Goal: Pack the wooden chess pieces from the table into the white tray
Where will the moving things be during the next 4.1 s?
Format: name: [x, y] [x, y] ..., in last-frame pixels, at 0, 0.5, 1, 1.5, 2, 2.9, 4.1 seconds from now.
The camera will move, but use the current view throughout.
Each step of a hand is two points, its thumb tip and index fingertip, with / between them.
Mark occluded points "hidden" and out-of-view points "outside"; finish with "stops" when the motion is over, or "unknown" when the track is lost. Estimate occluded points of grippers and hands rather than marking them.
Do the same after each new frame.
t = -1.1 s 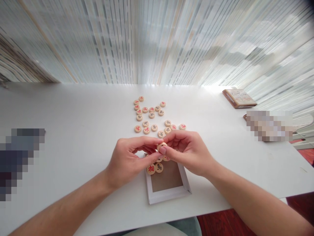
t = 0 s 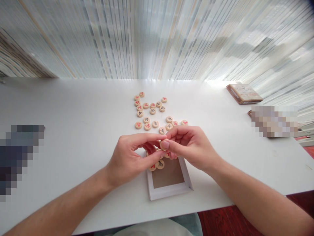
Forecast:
wooden chess piece with black horse character: [164, 145] [165, 146] [166, 145] [166, 146] [166, 149] [163, 139] [163, 136]
left hand: [164, 152]/[170, 141] [166, 151]/[171, 141] [165, 154]/[170, 141] [165, 152]/[173, 140] [166, 154]/[175, 145] [161, 146]/[164, 138] [160, 140]/[162, 132]
right hand: [157, 152]/[165, 146] [160, 158]/[167, 147] [164, 141]/[171, 150] [160, 161]/[168, 148] [159, 154]/[169, 151] [158, 156]/[165, 142] [160, 148]/[159, 132]

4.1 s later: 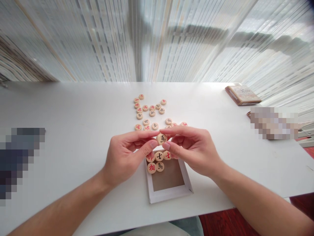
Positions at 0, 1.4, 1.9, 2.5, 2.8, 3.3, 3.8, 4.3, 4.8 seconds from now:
wooden chess piece with black horse character: [162, 139] [161, 139] [161, 143] [162, 147] [162, 145] [165, 147] [164, 147] stops
left hand: [160, 142]/[161, 135] [161, 145]/[160, 134] [160, 148]/[163, 140] [162, 151]/[167, 143] [161, 150]/[167, 138] [161, 150]/[170, 143] [162, 151]/[170, 144] [162, 150]/[170, 143] [161, 150]/[169, 141]
right hand: [159, 151]/[158, 134] [163, 146]/[157, 132] [158, 152]/[152, 139] [159, 151]/[162, 149] [161, 142]/[163, 148] [160, 160]/[165, 148] [161, 153]/[164, 149] [160, 151]/[164, 149] [163, 148]/[163, 149]

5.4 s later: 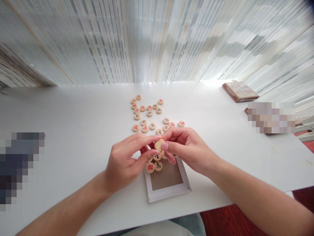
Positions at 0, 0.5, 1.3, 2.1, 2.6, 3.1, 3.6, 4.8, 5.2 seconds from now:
wooden chess piece with black horse character: [159, 145] [158, 143] [155, 140] [161, 170] [161, 167] [160, 166] stops
left hand: [157, 150]/[165, 142] [155, 148]/[163, 139] [157, 144]/[165, 133] [141, 139]/[150, 134] [142, 141]/[151, 137] [142, 140]/[151, 136] [142, 138]/[150, 135] [134, 127]/[139, 126] [121, 118]/[125, 117]
right hand: [156, 154]/[160, 149] [157, 147]/[157, 144] [158, 145]/[154, 138] [160, 172]/[166, 172] [162, 170]/[171, 174] [162, 167]/[173, 174] [165, 164]/[170, 170] [176, 124]/[179, 134] [186, 107]/[183, 112]

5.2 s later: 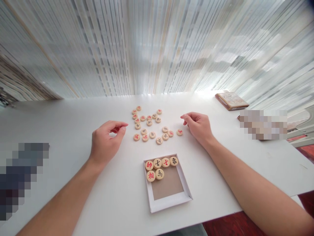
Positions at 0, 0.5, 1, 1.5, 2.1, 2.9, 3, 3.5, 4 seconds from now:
wooden chess piece with red horse character: [134, 112] [134, 112] [134, 112] [134, 112] [134, 112] [134, 110] [128, 104] [160, 139] [163, 139]
left hand: [124, 128]/[127, 127] [131, 133]/[134, 132] [133, 133]/[135, 133] [134, 134]/[136, 135] [131, 125]/[132, 124] [135, 110]/[132, 109] [132, 105]/[130, 104] [165, 138]/[161, 132] [164, 139]/[163, 134]
right hand: [184, 116]/[181, 121] [182, 116]/[180, 121] [181, 117]/[179, 122] [181, 117]/[179, 123] [179, 119]/[178, 124] [179, 118]/[178, 124] [179, 118]/[178, 124] [168, 130]/[165, 133] [161, 139]/[161, 139]

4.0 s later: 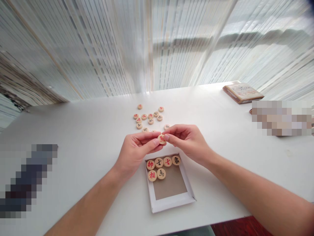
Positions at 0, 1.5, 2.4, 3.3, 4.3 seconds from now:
wooden chess piece with red horse character: [162, 139] [162, 139] [165, 142] [164, 143] [165, 145]
left hand: [163, 139]/[163, 133] [165, 139]/[165, 133] [165, 146]/[168, 137] [167, 151]/[168, 138] [168, 152]/[170, 141]
right hand: [159, 139]/[161, 138] [162, 138]/[159, 138] [159, 152]/[162, 145] [162, 150]/[160, 146] [165, 146]/[163, 149]

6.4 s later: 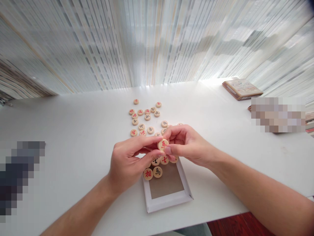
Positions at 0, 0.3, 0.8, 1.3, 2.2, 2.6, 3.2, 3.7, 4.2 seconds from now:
wooden chess piece with red horse character: [163, 146] [165, 148] [163, 146] [161, 141] [158, 137] stops
left hand: [165, 152]/[168, 140] [163, 152]/[170, 143] [165, 154]/[169, 140] [163, 152]/[164, 135] [157, 143]/[159, 134] [163, 147]/[158, 132] [165, 146]/[158, 132] [159, 139]/[158, 131] [162, 144]/[158, 130]
right hand: [161, 159]/[163, 148] [159, 163]/[166, 151] [159, 146]/[164, 150] [160, 149]/[157, 141] [157, 149]/[158, 137] [159, 138]/[152, 133] [160, 141]/[158, 133] [162, 143]/[158, 131] [160, 142]/[155, 132]

